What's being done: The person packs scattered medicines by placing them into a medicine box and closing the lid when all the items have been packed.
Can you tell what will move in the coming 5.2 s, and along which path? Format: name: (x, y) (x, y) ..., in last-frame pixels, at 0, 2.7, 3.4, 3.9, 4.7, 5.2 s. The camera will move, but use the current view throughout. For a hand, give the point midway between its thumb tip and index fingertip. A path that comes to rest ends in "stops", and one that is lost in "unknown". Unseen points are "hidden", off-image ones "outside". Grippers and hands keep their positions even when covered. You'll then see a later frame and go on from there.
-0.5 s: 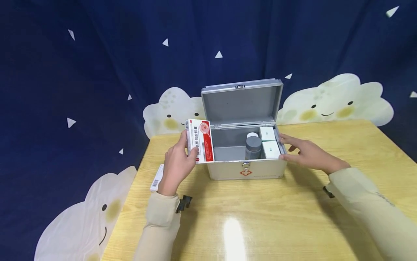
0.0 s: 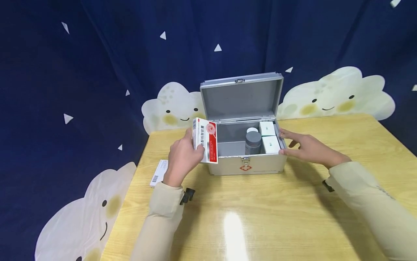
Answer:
white and red medicine carton: (206, 141) hidden (243, 149) (243, 148) (245, 149) (243, 145)

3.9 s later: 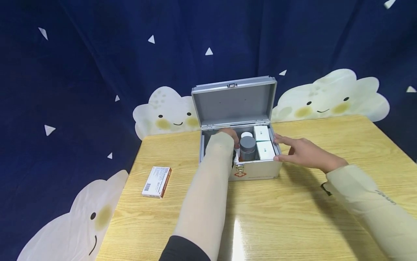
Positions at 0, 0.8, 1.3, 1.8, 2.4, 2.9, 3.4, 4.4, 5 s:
left hand: (239, 147) (238, 149) (235, 146) (232, 137) (234, 126) (238, 115) (199, 122) (158, 180) (164, 186)

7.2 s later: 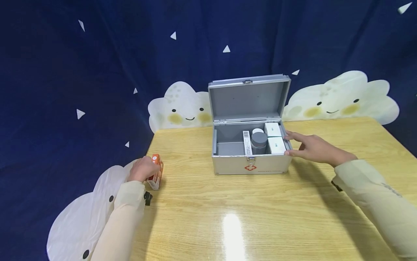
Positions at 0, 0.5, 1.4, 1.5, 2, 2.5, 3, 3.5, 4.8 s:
orange, red and white medicine carton: (156, 171) (162, 168) (193, 140) (199, 137) (223, 130) (229, 132) (231, 135) (232, 137) hidden
left hand: (157, 170) (160, 167) (191, 139) (196, 135) (223, 131) (231, 134) (233, 139) (233, 134) (239, 135)

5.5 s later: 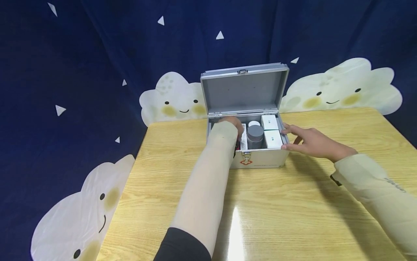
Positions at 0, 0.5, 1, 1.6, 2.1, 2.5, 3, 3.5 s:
left hand: (240, 138) (239, 141) (237, 137) (237, 130) (227, 132) (212, 128) (201, 109) unknown
right hand: (283, 140) (283, 141) (283, 140) (284, 140) (284, 140) (285, 135) (299, 109) unknown

